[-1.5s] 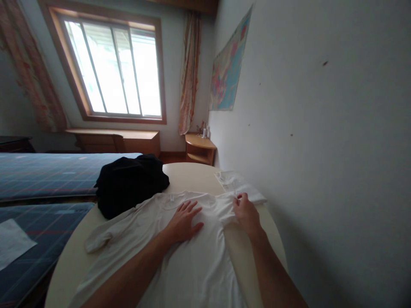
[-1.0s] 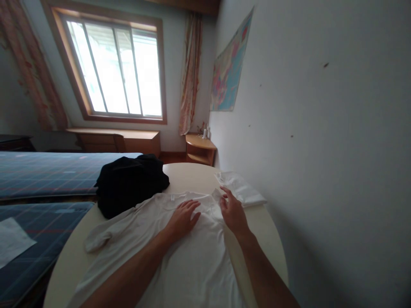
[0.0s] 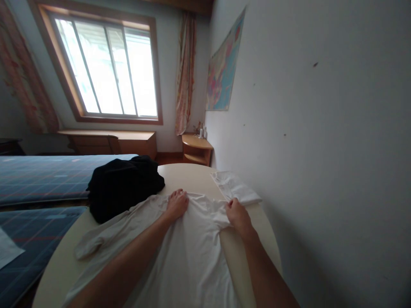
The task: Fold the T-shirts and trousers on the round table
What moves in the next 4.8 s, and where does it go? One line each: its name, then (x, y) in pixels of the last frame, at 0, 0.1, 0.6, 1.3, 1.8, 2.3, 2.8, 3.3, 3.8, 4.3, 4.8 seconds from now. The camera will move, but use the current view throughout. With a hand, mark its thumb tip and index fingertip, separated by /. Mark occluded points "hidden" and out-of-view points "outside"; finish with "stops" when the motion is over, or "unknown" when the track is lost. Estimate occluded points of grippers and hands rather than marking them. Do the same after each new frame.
white T-shirt: (179, 252) (179, 252) (180, 252) (180, 254) (180, 255) (180, 254) (182, 255) (185, 250) (184, 249) (185, 248) (184, 245)
left hand: (187, 198)/(187, 193) (191, 201)/(190, 193) (210, 219)/(207, 198) (188, 198)/(190, 194) (191, 219)/(193, 205) (187, 216)/(190, 204) (188, 210)/(190, 201) (185, 212)/(180, 199) (183, 212)/(179, 197) (190, 214)/(190, 201) (181, 199)/(178, 191)
right hand: (228, 204)/(228, 206) (230, 203)/(230, 204) (229, 201)/(232, 194) (207, 206)/(205, 195) (208, 216)/(209, 213) (195, 220)/(195, 205) (190, 224)/(194, 207) (199, 212)/(201, 200) (201, 204)/(199, 202) (204, 205)/(203, 201) (204, 205)/(203, 202)

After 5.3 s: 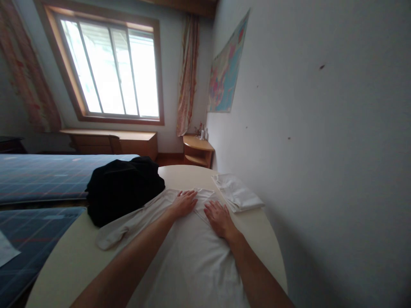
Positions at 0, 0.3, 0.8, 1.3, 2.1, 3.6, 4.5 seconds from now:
white T-shirt: (184, 249) (185, 249) (186, 252) (186, 253) (180, 254) (177, 254) (179, 249)
left hand: (196, 200)/(198, 193) (200, 198)/(201, 194) (201, 214)/(205, 205) (202, 212)/(207, 209) (203, 211)/(205, 204) (187, 204)/(189, 200) (187, 203)/(189, 198)
right hand: (205, 210)/(204, 205) (205, 209)/(204, 204) (225, 209)/(224, 209) (225, 216)/(226, 214) (207, 241)/(200, 228) (193, 225)/(192, 228) (199, 185)/(197, 186)

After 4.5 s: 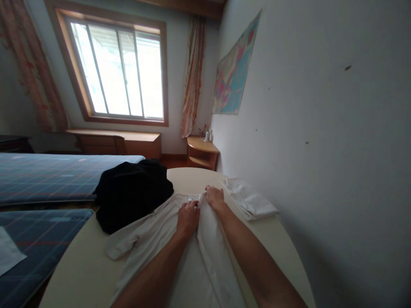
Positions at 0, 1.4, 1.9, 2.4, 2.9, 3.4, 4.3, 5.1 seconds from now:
white T-shirt: (189, 258) (191, 258) (193, 256) (194, 242) (199, 242) (205, 254) (206, 267) (203, 260)
left hand: (197, 209)/(199, 203) (163, 210)/(165, 208) (163, 195)/(168, 197) (173, 191)/(178, 182) (196, 219)/(191, 206) (208, 224)/(214, 213) (217, 223)/(217, 225) (208, 218)/(214, 210)
right hand: (209, 190)/(206, 190) (209, 213)/(211, 204) (204, 227)/(208, 213) (199, 206)/(204, 196) (211, 210)/(211, 201) (250, 247)/(254, 251) outside (231, 299)/(223, 300)

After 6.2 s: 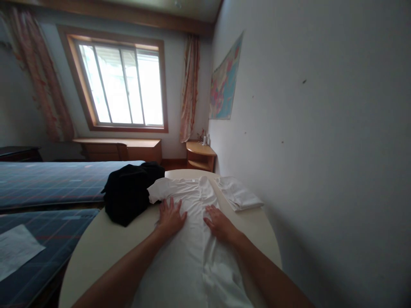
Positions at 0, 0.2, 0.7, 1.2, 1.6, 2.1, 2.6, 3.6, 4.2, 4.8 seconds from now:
white T-shirt: (191, 238) (190, 233) (191, 221) (197, 224) (193, 223) (191, 224) (192, 225) (196, 226) (196, 227) (197, 232)
left hand: (186, 213)/(180, 202) (184, 209)/(179, 199) (188, 197)/(185, 188) (201, 203)/(204, 200) (231, 283)/(236, 265) (237, 281)/(233, 277) (235, 297)/(240, 294) (215, 296)/(229, 267) (218, 271)/(223, 247) (166, 202)/(165, 197)
right hand: (204, 219)/(204, 208) (198, 218)/(201, 205) (199, 205)/(203, 196) (206, 195)/(205, 192) (211, 201)/(209, 202) (215, 206)/(212, 207) (211, 215)/(209, 206) (209, 216)/(209, 216) (205, 205)/(210, 198) (204, 204)/(211, 199)

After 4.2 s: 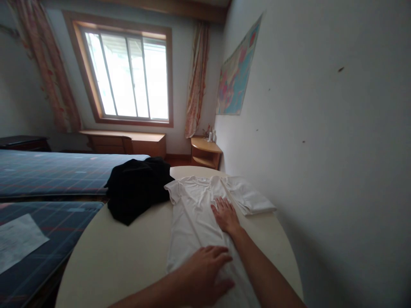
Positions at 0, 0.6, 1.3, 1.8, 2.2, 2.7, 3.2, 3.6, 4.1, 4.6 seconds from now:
left hand: (229, 286)/(233, 257) (171, 201)/(169, 195) (169, 199)/(163, 185) (160, 198)/(159, 184) (163, 199)/(160, 182) (164, 199)/(169, 180) (176, 210)/(176, 197) (173, 207)/(173, 200) (172, 207)/(176, 206) (172, 208)/(178, 208)
right hand: (212, 206)/(216, 199) (211, 206)/(217, 200) (209, 212)/(215, 200) (196, 218)/(200, 204) (189, 242)/(184, 220) (173, 259)/(170, 233) (194, 214)/(195, 205) (195, 196)/(196, 193) (197, 193)/(197, 191) (182, 185)/(183, 187)

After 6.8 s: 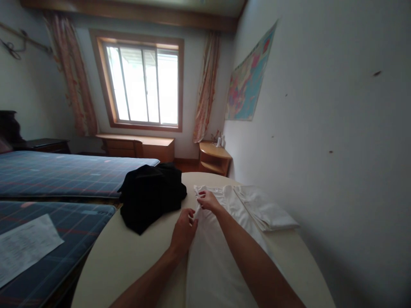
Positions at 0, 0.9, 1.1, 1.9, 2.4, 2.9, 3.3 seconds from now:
white T-shirt: (218, 246) (228, 251) (224, 248) (217, 243) (218, 245) (219, 246) (220, 249)
left hand: (195, 219)/(194, 216) (217, 257)/(221, 234) (209, 241)/(212, 224) (182, 239)/(190, 232) (197, 238)/(197, 233) (199, 265)/(205, 252) (201, 270)/(213, 272)
right hand: (197, 199)/(198, 195) (220, 230)/(217, 216) (215, 223)/(214, 210) (204, 257)/(202, 233) (203, 269)/(199, 240) (222, 257)/(217, 235) (223, 257)/(218, 236)

